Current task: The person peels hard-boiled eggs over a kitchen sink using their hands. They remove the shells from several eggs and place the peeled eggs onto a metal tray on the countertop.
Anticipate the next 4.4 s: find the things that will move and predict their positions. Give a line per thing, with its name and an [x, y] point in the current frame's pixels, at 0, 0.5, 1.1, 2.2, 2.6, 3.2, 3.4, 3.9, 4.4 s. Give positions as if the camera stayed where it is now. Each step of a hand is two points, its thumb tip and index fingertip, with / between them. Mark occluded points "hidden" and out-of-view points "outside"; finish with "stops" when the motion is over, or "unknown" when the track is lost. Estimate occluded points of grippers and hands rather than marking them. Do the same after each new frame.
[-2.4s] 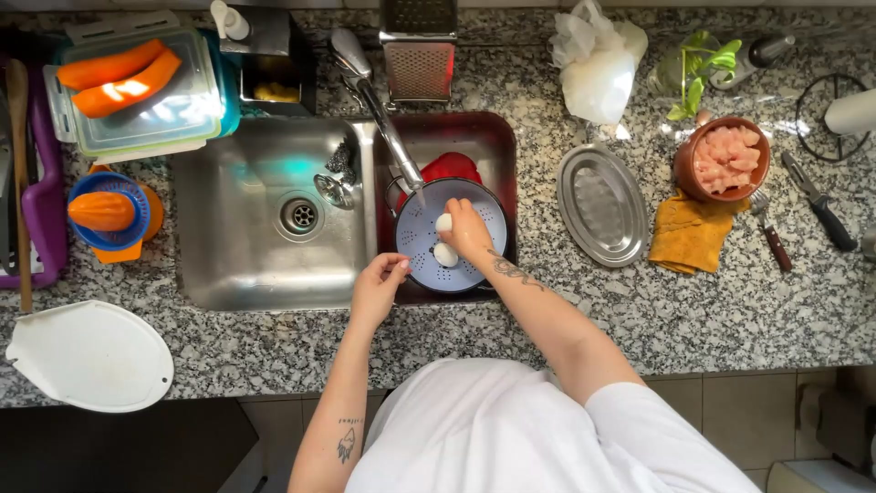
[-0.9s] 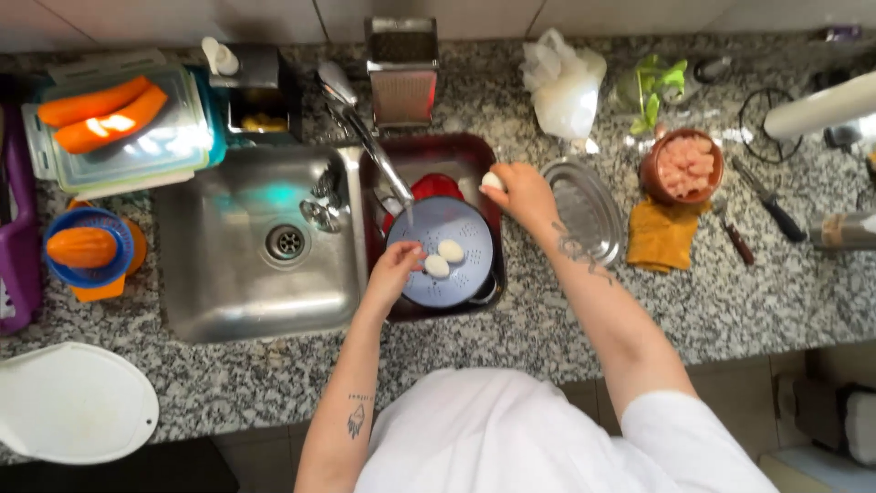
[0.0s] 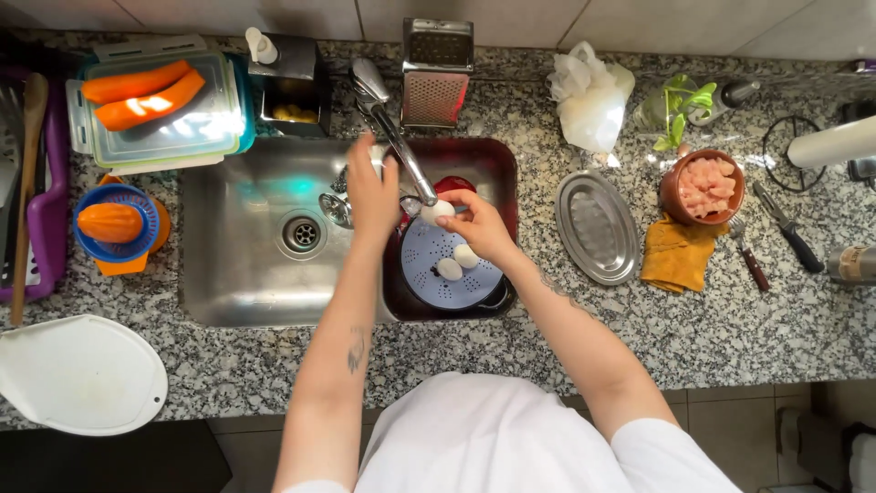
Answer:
white hard-boiled egg: [438, 211] [429, 212] [440, 207] [450, 244] [467, 240] [428, 207] [434, 206] [513, 199] [464, 210]
left hand: [392, 163]/[378, 138] [373, 87]/[372, 58] [381, 121]/[367, 75] unknown
right hand: [437, 221]/[440, 198] [428, 224]/[432, 201] [438, 220]/[445, 189] [445, 260]/[456, 227] [464, 258]/[474, 225] [427, 223]/[435, 194] [434, 220]/[437, 191] [513, 208]/[512, 186] [461, 223]/[466, 197]

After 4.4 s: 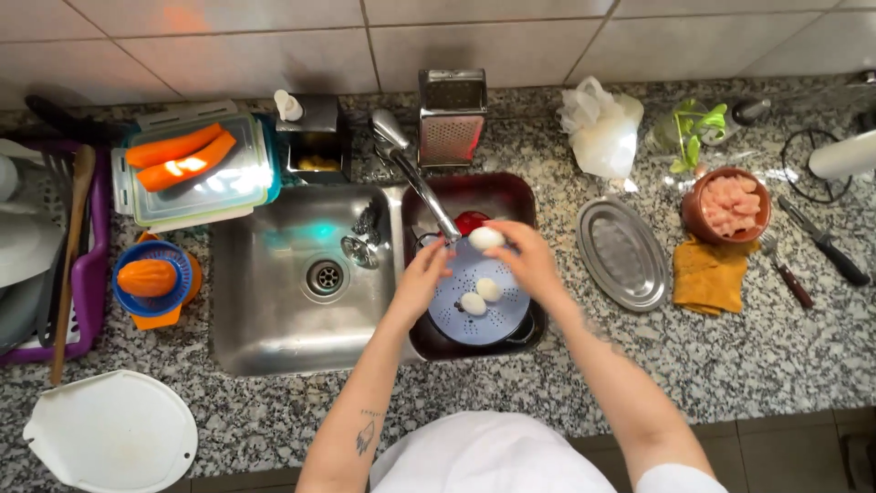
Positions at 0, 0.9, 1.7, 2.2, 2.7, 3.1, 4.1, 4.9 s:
white hard-boiled egg: [486, 238] [458, 249] [458, 252] [461, 255] [472, 257] [454, 252] [461, 252] [469, 254]
left hand: [444, 249]/[444, 244] [443, 242]/[446, 232] [440, 245]/[446, 239] [454, 251]/[449, 237] [459, 252]/[466, 246] [431, 236]/[441, 243] [460, 254]/[454, 252] [472, 259]/[458, 257]
right hand: [484, 251]/[487, 225] [454, 265]/[464, 232] [459, 260]/[462, 237] [474, 249]/[464, 237] [489, 237]/[470, 241] [471, 230]/[456, 238] [473, 231]/[455, 250] [484, 242]/[472, 241]

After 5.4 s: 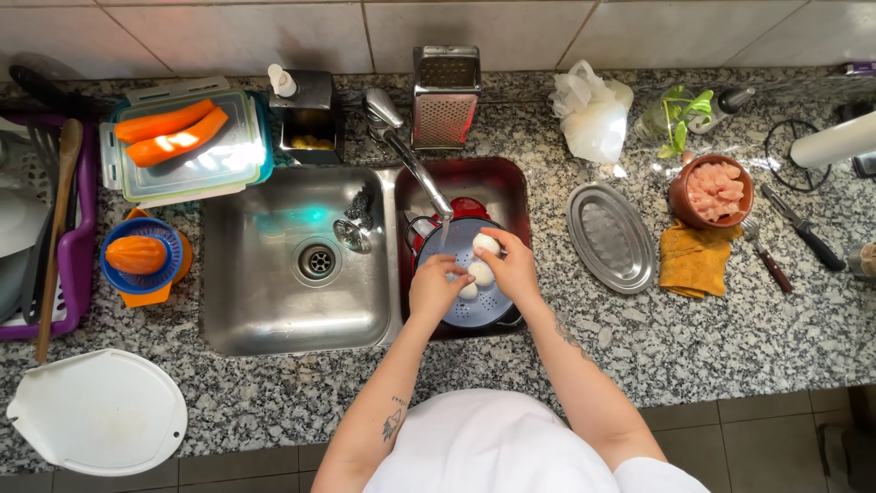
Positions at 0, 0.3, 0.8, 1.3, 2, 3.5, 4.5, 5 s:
white hard-boiled egg: [486, 245] [455, 233] [440, 226] [461, 236] [471, 238] [473, 242] [442, 230] [527, 232]
white hard-boiled egg: [467, 289] [467, 289] [467, 289] [467, 289] [467, 289] [467, 289] [467, 289] [462, 267]
left hand: [472, 277]/[465, 274] [460, 244]/[442, 221] [442, 225]/[429, 216] [461, 241]/[451, 225] [457, 243]/[457, 226] [475, 251]/[460, 237] [452, 293]/[460, 278] [466, 296]/[480, 283]
right hand: [476, 251]/[484, 231] [469, 225]/[458, 215] [449, 216]/[441, 204] [467, 232]/[459, 214] [463, 248]/[467, 217] [475, 234]/[471, 224] [431, 249]/[437, 214] [518, 246]/[523, 219]

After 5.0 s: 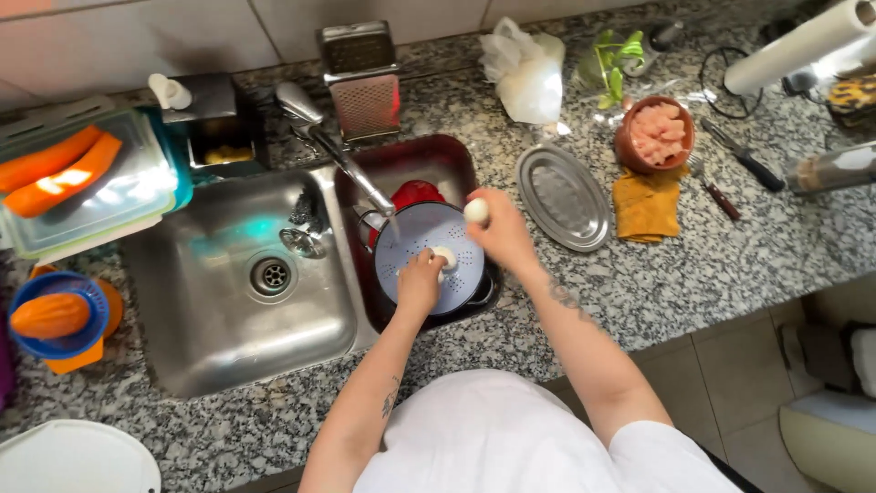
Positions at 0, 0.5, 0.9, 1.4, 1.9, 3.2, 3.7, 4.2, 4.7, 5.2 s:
white hard-boiled egg: [476, 211] [583, 229] stops
white hard-boiled egg: [416, 258] [410, 238] [408, 226] [472, 191] [476, 188] [457, 197] [409, 236] [417, 242] [421, 249] [423, 248]
left hand: [430, 283]/[442, 267] [417, 240]/[407, 229] [384, 226]/[402, 232] [401, 237]/[413, 240] [406, 246]/[414, 249] [415, 251]/[407, 229] [406, 240]/[401, 219] [412, 238]/[412, 223] [421, 246]/[413, 228] [423, 246]/[411, 246]
right hand: [471, 225]/[471, 197] [475, 203]/[481, 183] [409, 241]/[406, 210] [469, 201]/[472, 175] [485, 197]/[469, 191] [460, 209]/[456, 186] [415, 249]/[416, 216] [425, 251]/[423, 218] [435, 241]/[417, 223] [442, 239]/[420, 224]

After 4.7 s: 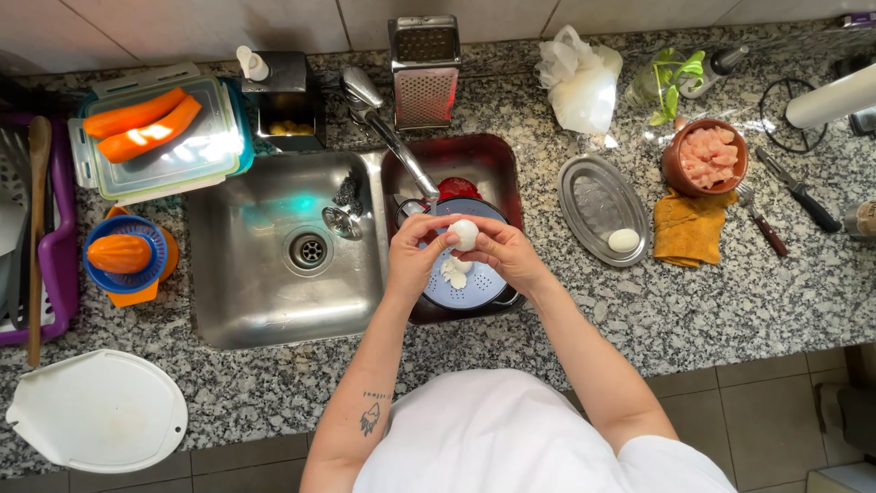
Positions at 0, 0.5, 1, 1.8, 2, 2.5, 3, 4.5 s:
white hard-boiled egg: [463, 234] [466, 233] [472, 228] [473, 237] [472, 234] [470, 235] [474, 236] [481, 252]
left hand: [461, 235]/[455, 217] [464, 234]/[452, 232] [457, 233]/[450, 235] [464, 242]/[459, 229] [460, 237]/[460, 225] [452, 234]/[453, 229] [459, 237]/[457, 231] [469, 247]/[472, 244]
right hand: [474, 233]/[459, 214] [480, 232]/[461, 215] [489, 228]/[467, 210] [494, 229]/[468, 218] [494, 228]/[473, 216] [489, 237]/[470, 223] [495, 234]/[470, 225] [502, 224]/[469, 240]

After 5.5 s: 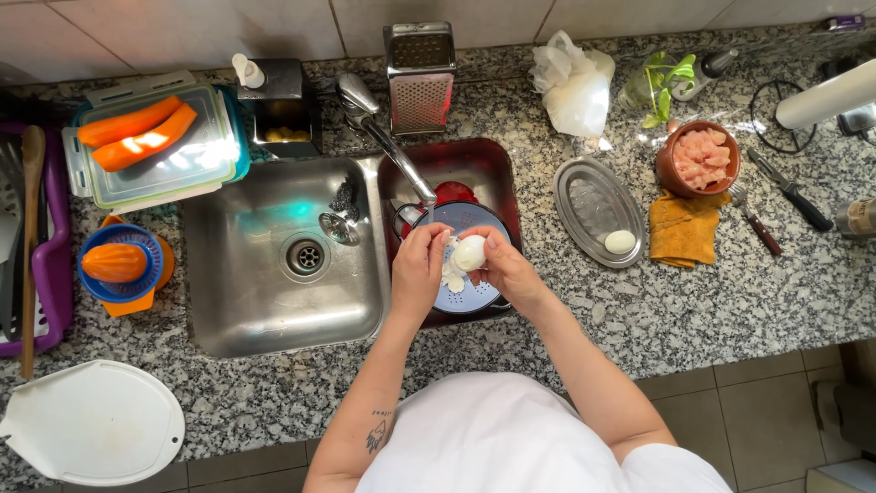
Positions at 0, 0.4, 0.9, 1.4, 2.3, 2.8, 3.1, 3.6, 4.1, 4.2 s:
white hard-boiled egg: [469, 252] [478, 244] [474, 251] [472, 241] [429, 228] [469, 240] stops
left hand: [441, 233]/[447, 233] [472, 255]/[477, 232] [467, 255]/[467, 237] [464, 253]/[460, 228] [420, 233]/[412, 214] [464, 247]/[451, 222] [448, 241]/[442, 237] [455, 241]/[452, 227] [443, 255]/[440, 230] [451, 249]/[450, 224]
right hand: [489, 238]/[466, 236] [499, 227]/[462, 248] [484, 244]/[469, 247] [488, 237]/[467, 230] [428, 238]/[428, 209] [465, 258]/[467, 219] [458, 254]/[461, 219] [443, 262]/[455, 226] [459, 250]/[468, 216] [464, 244]/[465, 216]

